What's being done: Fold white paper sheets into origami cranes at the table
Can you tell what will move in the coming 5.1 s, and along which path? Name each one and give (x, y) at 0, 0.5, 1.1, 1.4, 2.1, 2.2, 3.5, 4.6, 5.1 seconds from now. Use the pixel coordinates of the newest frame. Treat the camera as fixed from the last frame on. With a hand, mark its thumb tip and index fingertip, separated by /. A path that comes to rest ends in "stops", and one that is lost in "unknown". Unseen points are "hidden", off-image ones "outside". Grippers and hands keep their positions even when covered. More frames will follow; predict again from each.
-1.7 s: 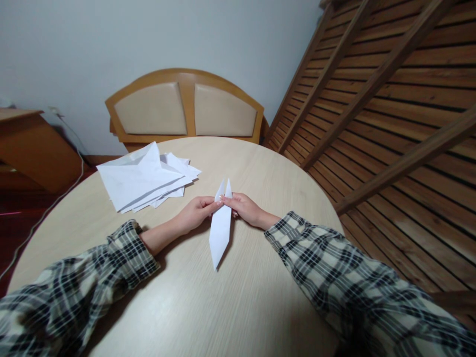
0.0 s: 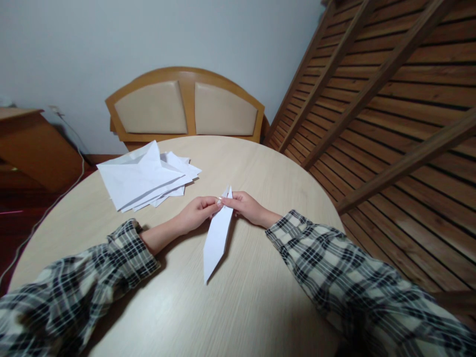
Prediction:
partly folded white paper crane: (217, 237) (218, 235) (213, 229) (212, 228) (210, 230) (210, 230) (218, 205) (223, 196) (222, 193)
left hand: (225, 205)/(224, 214) (226, 205)/(225, 213) (228, 215)/(227, 210) (227, 216)/(227, 210) (226, 218)/(226, 212) (226, 218)/(226, 212) (224, 203)/(224, 202) stops
right hand: (219, 200)/(222, 210) (220, 194)/(226, 206) (223, 189)/(230, 202) (223, 188)/(229, 203) (226, 185)/(232, 201) (227, 185)/(232, 202) (222, 189)/(227, 200) (220, 190)/(224, 200) (219, 192)/(223, 202)

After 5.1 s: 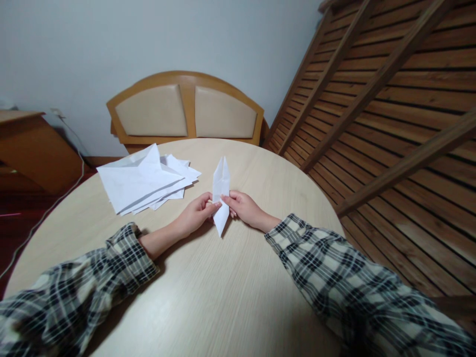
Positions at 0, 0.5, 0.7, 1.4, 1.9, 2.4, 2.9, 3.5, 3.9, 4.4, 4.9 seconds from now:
partly folded white paper crane: (222, 196) (221, 192) (223, 190) (225, 186) (220, 191) (217, 200) (219, 206) (215, 207) stops
left hand: (223, 205)/(220, 206) (227, 209)/(223, 205) (227, 212)/(223, 206) (228, 218)/(226, 205) (222, 201)/(223, 200) (219, 199)/(218, 206) (220, 203)/(217, 213) (214, 195)/(212, 202) stops
right hand: (218, 196)/(223, 205) (218, 198)/(222, 208) (220, 195)/(222, 205) (224, 190)/(228, 203) (220, 196)/(223, 208) (215, 205)/(225, 216) (218, 198)/(224, 211) (220, 197)/(227, 211) (222, 199)/(224, 191) (222, 207)/(216, 202) (221, 208)/(217, 206)

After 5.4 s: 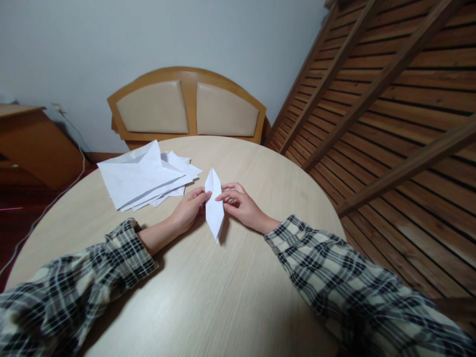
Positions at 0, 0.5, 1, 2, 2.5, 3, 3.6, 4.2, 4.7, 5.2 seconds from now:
left hand: (214, 194)/(212, 197) (215, 194)/(215, 195) (216, 195)/(217, 196) (220, 198)/(221, 198) (222, 200)/(221, 202) (221, 199)/(220, 203) (221, 199)/(219, 203) (223, 205)/(221, 203) (220, 199)/(221, 198) (220, 200)/(221, 197)
right hand: (222, 205)/(217, 202) (223, 202)/(218, 202) (221, 199)/(220, 201) (221, 199)/(227, 195) (221, 199)/(227, 195) (220, 200)/(227, 194) (219, 197)/(228, 208) (219, 199)/(229, 210) (221, 195)/(228, 206) (218, 200)/(222, 205)

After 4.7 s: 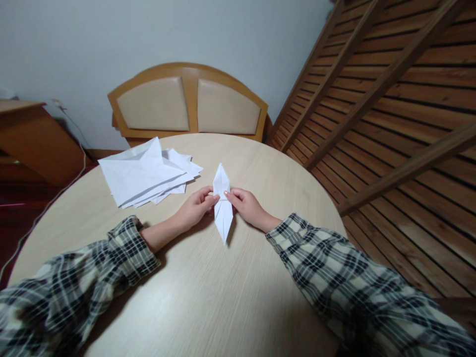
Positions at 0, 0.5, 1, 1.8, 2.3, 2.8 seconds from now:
left hand: (222, 197)/(223, 196) (222, 198)/(222, 195) (220, 195)/(222, 193) (218, 194)/(216, 188) (221, 193)/(219, 197) (215, 191)/(214, 199)
right hand: (222, 193)/(230, 204) (220, 198)/(224, 203) (222, 192)/(226, 204) (222, 194)/(229, 203) (221, 197)/(228, 202) (221, 202)/(213, 201)

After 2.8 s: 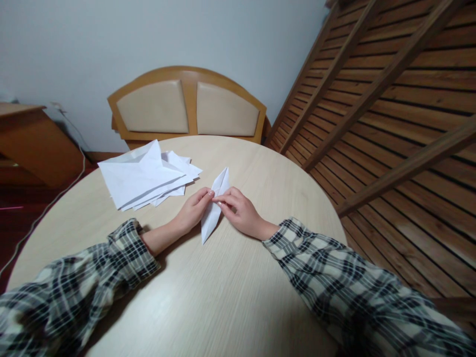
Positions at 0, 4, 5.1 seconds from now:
partly folded white paper crane: (214, 204) (223, 201) (218, 183)
left hand: (215, 193)/(213, 201) (222, 207)/(220, 193) (217, 194)/(217, 194)
right hand: (220, 204)/(212, 203) (277, 186)/(278, 202) (221, 192)/(221, 195)

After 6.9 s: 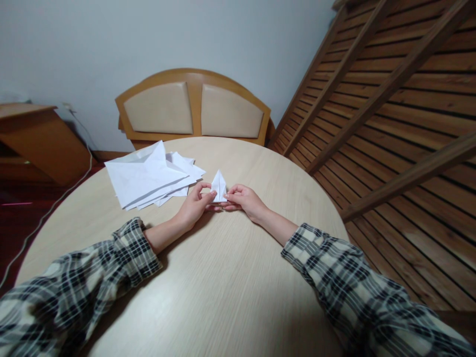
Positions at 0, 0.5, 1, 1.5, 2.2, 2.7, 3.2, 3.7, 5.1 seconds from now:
partly folded white paper crane: (219, 188) (219, 191) (220, 192) (219, 195) (218, 202) (220, 209) (220, 215) (220, 217) (225, 195)
left hand: (218, 192)/(213, 188) (219, 193)/(213, 188) (220, 193)/(213, 189) (219, 194)/(213, 191) (221, 195)/(218, 199) (223, 199)/(216, 205) (224, 201)/(221, 209) (224, 201)/(219, 210) (224, 199)/(216, 210)
right hand: (222, 195)/(228, 196) (222, 196)/(227, 194) (222, 194)/(228, 191) (220, 195)/(225, 191) (220, 202)/(227, 201) (219, 204)/(227, 208) (218, 211)/(222, 216) (217, 212)/(225, 218) (225, 190)/(226, 198)

